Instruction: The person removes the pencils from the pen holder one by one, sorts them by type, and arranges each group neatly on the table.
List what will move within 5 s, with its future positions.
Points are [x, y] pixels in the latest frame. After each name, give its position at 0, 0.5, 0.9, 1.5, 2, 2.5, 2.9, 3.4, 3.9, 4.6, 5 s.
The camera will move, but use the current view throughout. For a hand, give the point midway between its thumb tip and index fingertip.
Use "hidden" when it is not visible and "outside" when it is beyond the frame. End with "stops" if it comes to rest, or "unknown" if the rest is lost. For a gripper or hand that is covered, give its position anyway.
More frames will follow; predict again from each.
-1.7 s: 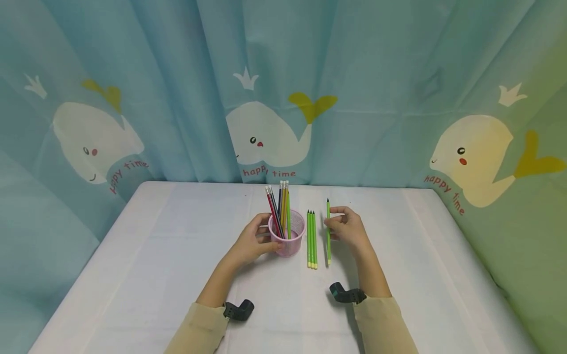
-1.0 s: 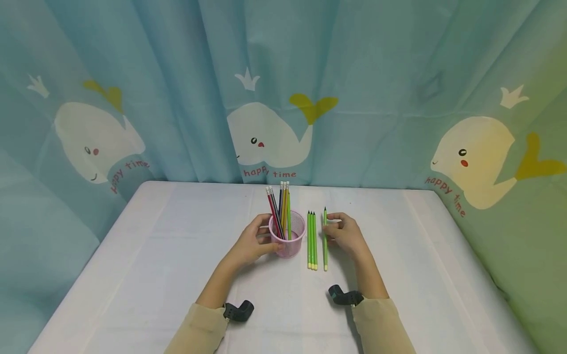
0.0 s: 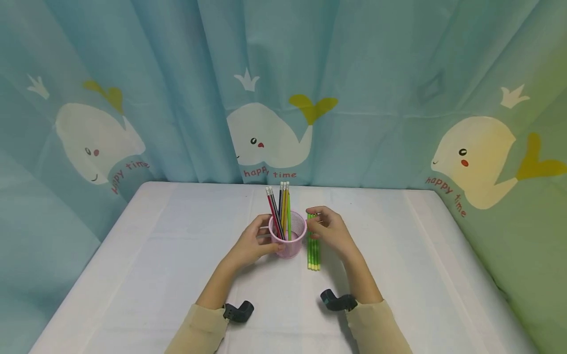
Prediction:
green pencil: [290, 217] [290, 217] [289, 218] [290, 218] [297, 213] [306, 210] [313, 209] [318, 208] [320, 212] [322, 212] [326, 214]
right hand: [307, 218] [293, 212] [286, 216] [291, 214] [300, 206] [310, 201] [319, 199] [324, 196] [325, 198] [330, 196] [331, 198]

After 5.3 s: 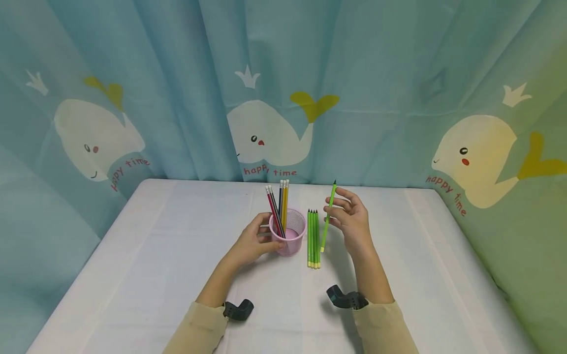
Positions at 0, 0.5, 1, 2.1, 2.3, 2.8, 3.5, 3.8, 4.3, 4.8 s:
green pencil: [329, 215] [330, 220] [330, 226] [329, 235] [328, 235] [326, 237] [321, 239] stops
left hand: [280, 231] [280, 231] [280, 231] [280, 231] [279, 231] [279, 231] [280, 231] [279, 231] [276, 227] [275, 217]
right hand: [332, 198] [332, 203] [330, 208] [329, 218] [328, 219] [325, 222] [320, 217] [308, 215] [295, 229] [293, 231]

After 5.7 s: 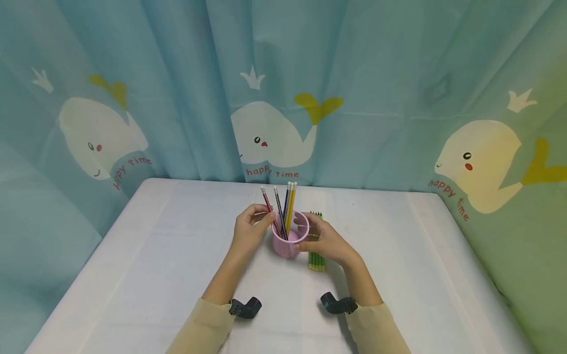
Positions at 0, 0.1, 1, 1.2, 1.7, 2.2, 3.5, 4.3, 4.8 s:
red striped pencil: [273, 215] [270, 213] [257, 203] [253, 201] [239, 198] [234, 201] [232, 216] [228, 226] [227, 232]
left hand: [272, 213] [270, 212] [257, 200] [252, 197] [237, 192] [232, 192] [235, 203] [232, 213] [231, 224]

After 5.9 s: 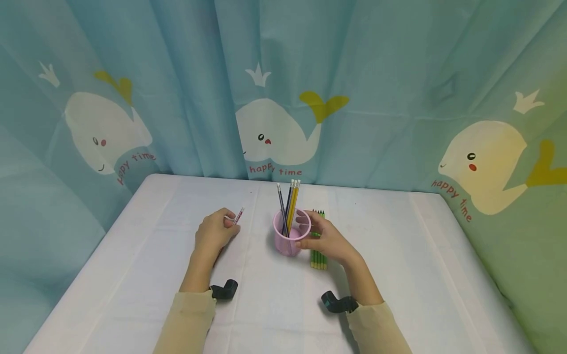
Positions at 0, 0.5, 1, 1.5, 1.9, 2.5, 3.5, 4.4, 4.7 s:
black striped pencil: [283, 210] [283, 210] [283, 210] [282, 211] [279, 208] [278, 206] [265, 208] [253, 210] [247, 211]
left hand: [235, 222] [261, 209] [286, 218] [288, 218] [285, 214] [283, 210] [269, 200] [250, 189] [244, 190]

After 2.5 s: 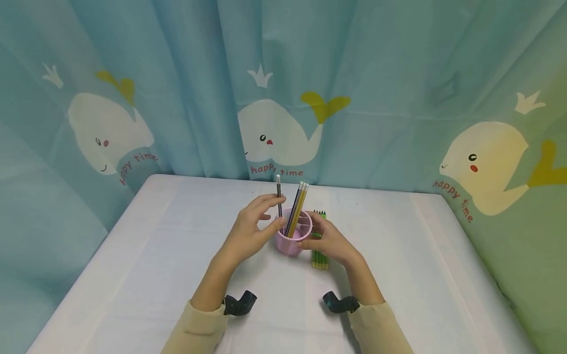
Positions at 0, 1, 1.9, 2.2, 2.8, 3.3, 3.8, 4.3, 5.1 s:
black striped pencil: [280, 206] [267, 208] [255, 210] [249, 211] [235, 215] [230, 220] [226, 228] [226, 230] [244, 233]
left hand: [285, 210] [271, 201] [252, 189] [246, 190] [235, 195] [232, 200] [229, 209] stops

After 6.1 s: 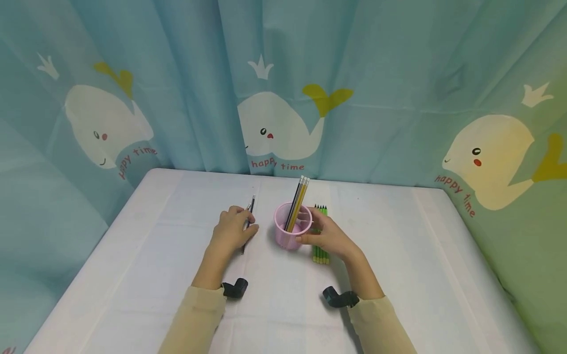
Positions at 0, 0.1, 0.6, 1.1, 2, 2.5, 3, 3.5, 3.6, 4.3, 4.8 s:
black striped pencil: [248, 224] [244, 223] [236, 221] [237, 224] [238, 224] [238, 224] [238, 224] [238, 224] [238, 224] hidden hidden
dark blue pencil: [293, 204] [293, 204] [293, 204] [293, 204] [293, 204] [295, 203] [289, 205] [283, 199] [281, 197] [278, 192] [271, 194]
left hand: [253, 225] [247, 223] [240, 216] [244, 217] [296, 217] [299, 216] [296, 214] [289, 206] [287, 204] [282, 197] [275, 193]

